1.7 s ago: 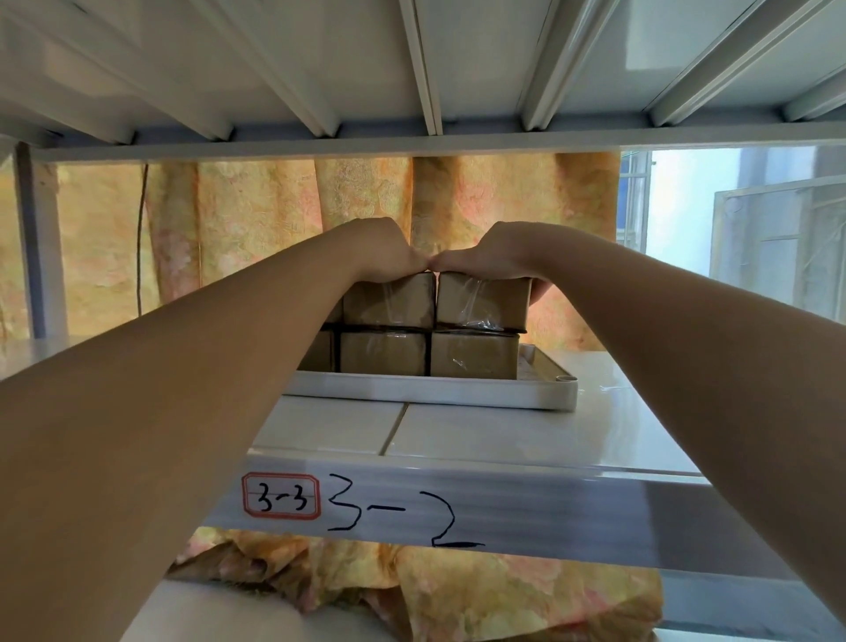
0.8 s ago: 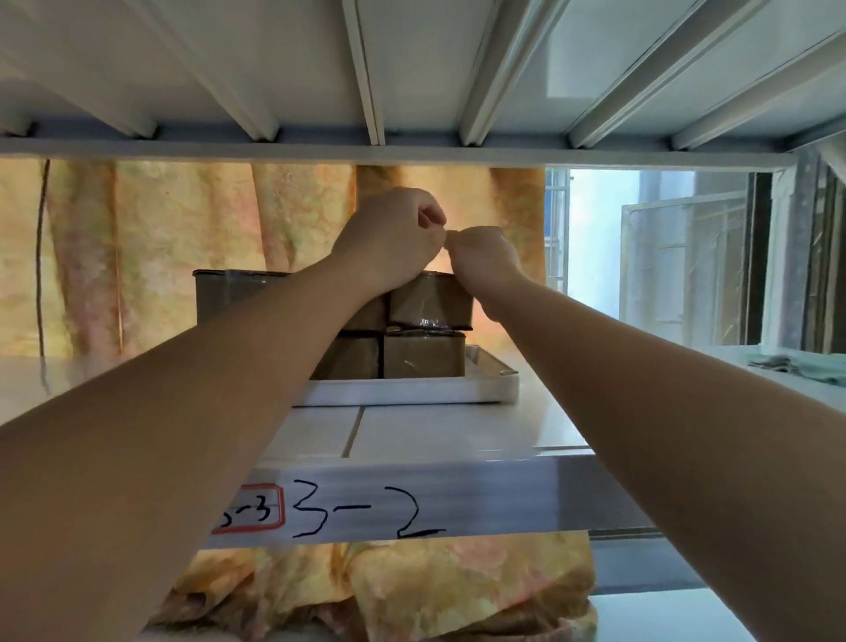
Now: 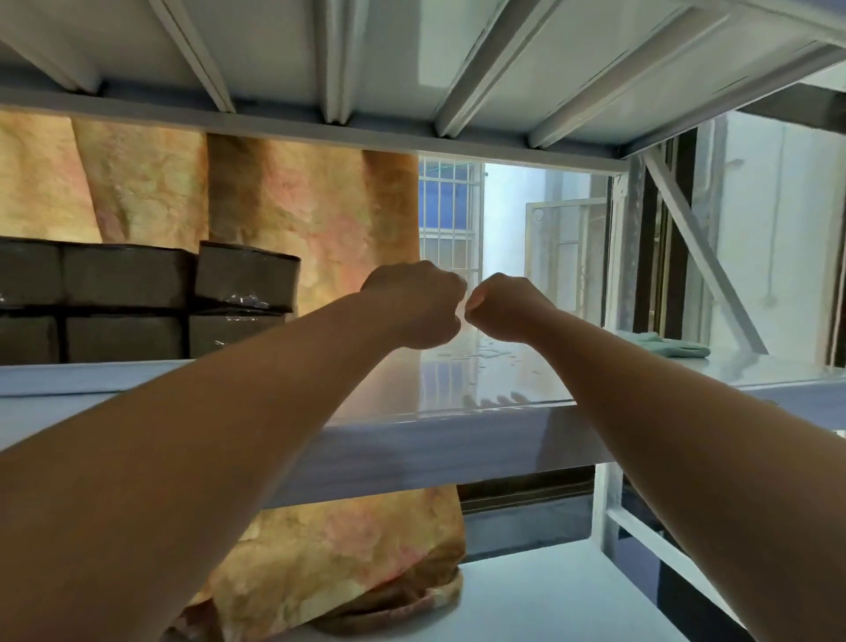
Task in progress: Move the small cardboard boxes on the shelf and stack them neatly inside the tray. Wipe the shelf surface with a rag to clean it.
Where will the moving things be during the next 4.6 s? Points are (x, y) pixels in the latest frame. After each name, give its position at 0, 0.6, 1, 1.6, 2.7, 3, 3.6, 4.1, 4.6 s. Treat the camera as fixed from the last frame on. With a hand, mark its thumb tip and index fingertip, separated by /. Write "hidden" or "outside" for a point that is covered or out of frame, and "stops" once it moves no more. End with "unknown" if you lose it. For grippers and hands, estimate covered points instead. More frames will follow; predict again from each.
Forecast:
green rag: (664, 347) (632, 353) (610, 331) (445, 234) (452, 287) (460, 291) (478, 351) (488, 351) (466, 363)
left hand: (448, 304)/(460, 293) (473, 312)/(482, 315) (478, 310)/(488, 312) (457, 222)/(455, 245) (407, 249)/(413, 249) (405, 234)/(361, 218) (408, 315)/(425, 307) (386, 330)/(411, 326) (384, 312)/(405, 298)
right hand: (476, 310)/(483, 321) (589, 344)/(596, 343) (585, 310)/(596, 307) (458, 229)/(439, 233) (477, 285)/(459, 273) (476, 282)/(474, 288) (518, 308)/(524, 314) (532, 333)/(505, 310) (449, 337)/(423, 330)

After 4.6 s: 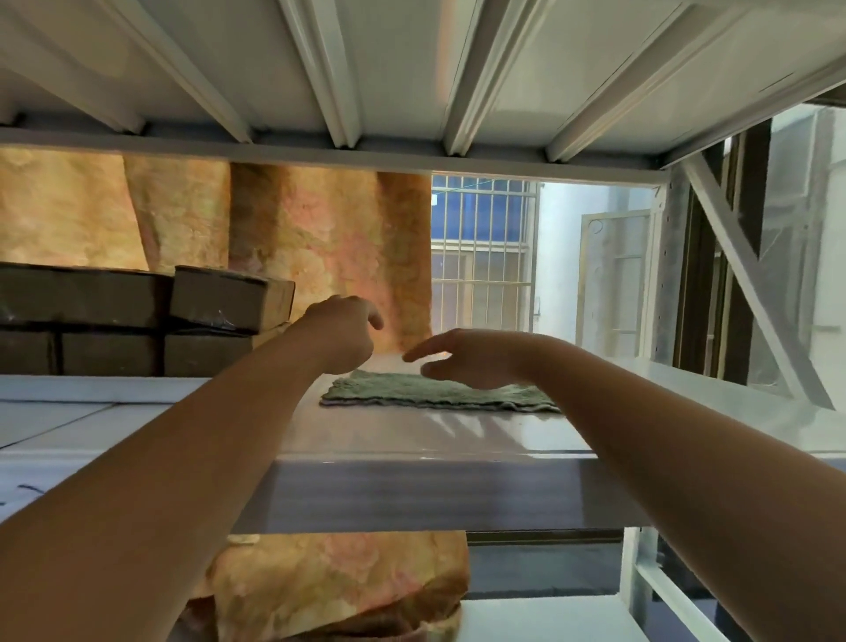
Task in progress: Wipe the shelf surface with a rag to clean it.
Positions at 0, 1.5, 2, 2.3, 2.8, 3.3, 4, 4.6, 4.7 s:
green rag: (436, 393) (406, 386) (444, 369) (445, 371) (447, 375) (405, 378) (420, 413) (504, 395) (504, 389)
left hand: (353, 337)/(382, 322) (377, 318)/(395, 337) (355, 371)/(366, 379) unknown
right hand: (416, 366)/(397, 355) (359, 378)/(373, 382) (367, 364)/(393, 379) unknown

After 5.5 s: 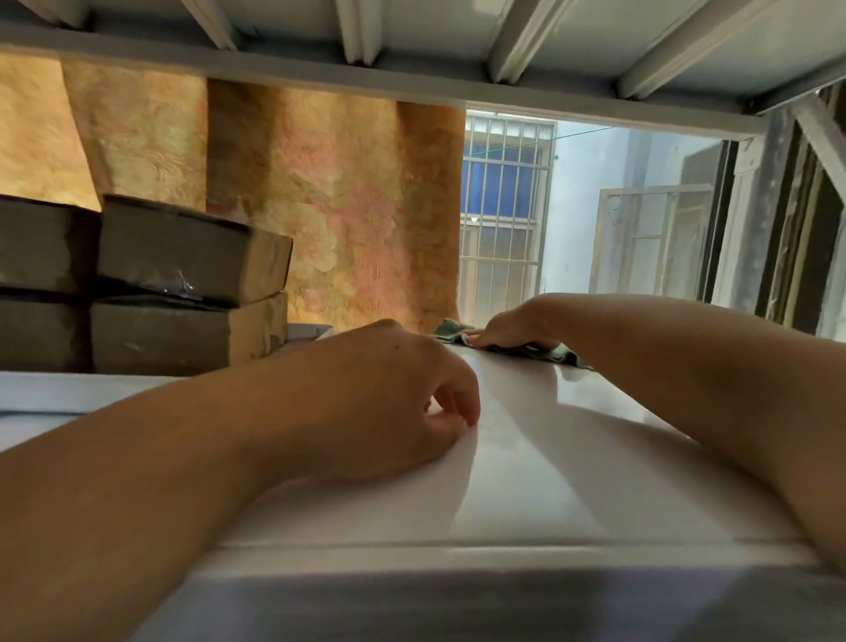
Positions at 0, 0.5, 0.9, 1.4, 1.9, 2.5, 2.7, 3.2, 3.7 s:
green rag: (513, 349) (543, 369) (547, 378) (689, 477) (643, 420) (680, 380) (658, 367) (632, 356) (610, 351)
left hand: (483, 416)/(521, 404) (462, 397)/(472, 419) (462, 383)/(482, 415) (598, 404)/(608, 408) (681, 390)/(673, 405) (603, 384)/(606, 399) (625, 395)/(636, 402) (617, 404)/(666, 366) (618, 420)/(635, 422)
right hand: (464, 338)/(489, 364) (496, 351)/(510, 384) (552, 375)/(559, 404) (839, 545)/(654, 439) (668, 414)/(609, 392) (565, 354)/(565, 372) (557, 349)/(572, 377) (578, 337)/(584, 351) (618, 348)/(606, 346)

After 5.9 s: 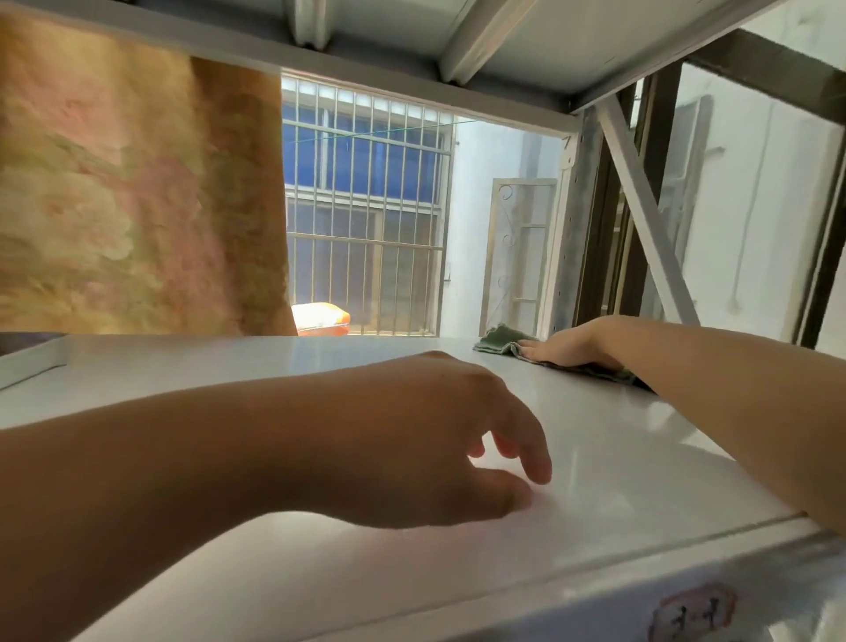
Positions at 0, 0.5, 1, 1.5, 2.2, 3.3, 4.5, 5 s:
green rag: (518, 348) (512, 337) (576, 369) (609, 401) (554, 425) (425, 415) (294, 358) (58, 397)
left hand: (561, 485)/(589, 463) (540, 471)/(564, 455) (526, 482)/(553, 486) (537, 511)/(579, 512) (489, 541)/(535, 557) (256, 429)/(296, 420) (85, 404)/(123, 392) (27, 289)/(79, 289)
right hand: (523, 349)/(527, 350) (514, 343)/(514, 341) (583, 373)/(599, 383) (623, 407)/(613, 400) (541, 442)/(523, 407) (290, 394)/(300, 377) (204, 348)/(245, 365) (41, 407)/(66, 375)

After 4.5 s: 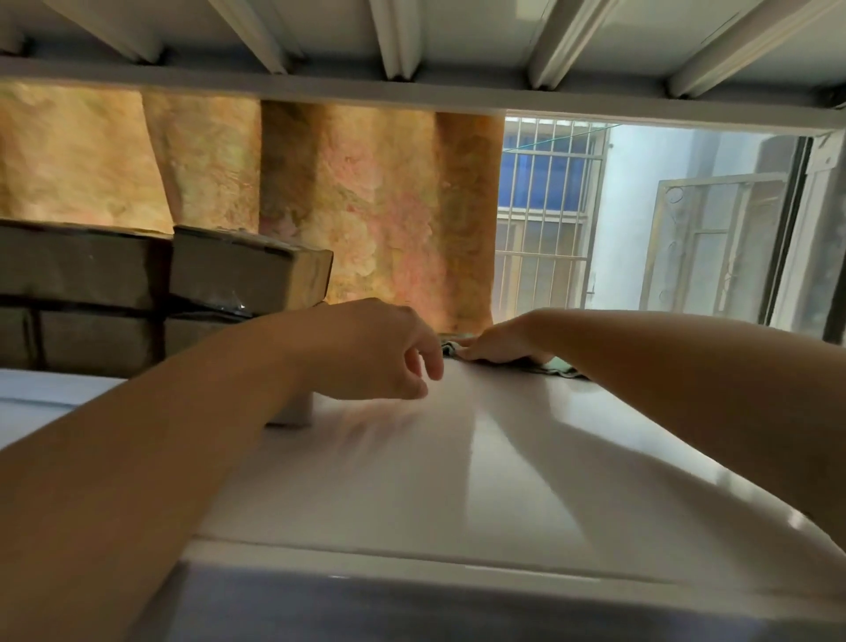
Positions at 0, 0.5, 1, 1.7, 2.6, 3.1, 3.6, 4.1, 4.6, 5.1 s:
green rag: (516, 364) (388, 378) (417, 463) (578, 489) (542, 383) (561, 276) (555, 361) (543, 324) (513, 315) (497, 347)
left hand: (434, 385)/(451, 380) (405, 302)/(428, 302) (499, 384)/(514, 394) (494, 457)/(463, 460) (394, 333)/(406, 329) (414, 199)/(417, 201) (459, 266)/(460, 280) (542, 230)/(541, 241) (477, 217)/(503, 233) (490, 215)/(489, 250)
right hand: (450, 350)/(468, 367) (392, 385)/(382, 362) (460, 474)/(415, 420) (652, 439)/(615, 424) (693, 337)/(694, 338) (763, 217)/(749, 221) (681, 279)/(704, 294) (527, 246)/(534, 231) (496, 241)/(484, 227) (479, 268)/(462, 246)

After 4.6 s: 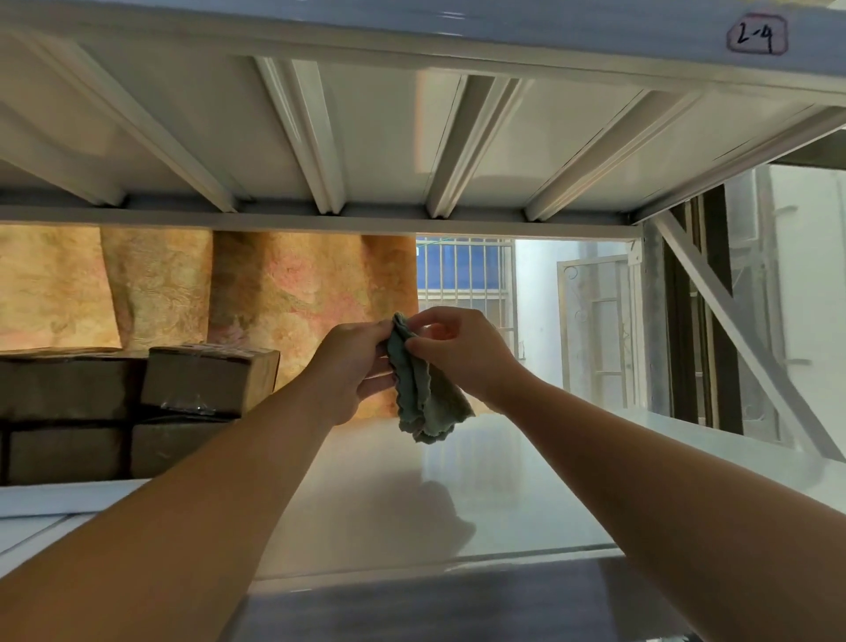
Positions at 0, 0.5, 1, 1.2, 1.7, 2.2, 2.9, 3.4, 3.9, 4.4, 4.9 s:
green rag: (426, 390) (416, 416) (419, 394) (405, 394) (426, 391) (420, 390) (439, 397) (432, 408) (420, 414) (428, 399) (417, 369)
left hand: (393, 321)/(412, 331) (400, 320)/(403, 344) (393, 326)/(416, 330) (374, 321)/(395, 329) (414, 328)/(392, 322) (389, 353)/(373, 335) (398, 377)/(394, 376) (414, 395)/(420, 400) (396, 391)/(411, 395) (406, 368)/(418, 374) (382, 339)/(388, 333)
right hand: (406, 338)/(397, 328) (395, 359)/(383, 342) (441, 331)/(414, 363) (426, 384)/(415, 372) (454, 348)/(451, 335) (431, 379)/(434, 349) (451, 364)/(459, 370) (427, 363)/(422, 357) (417, 406)/(394, 390) (426, 372)/(419, 381) (444, 380)/(438, 372)

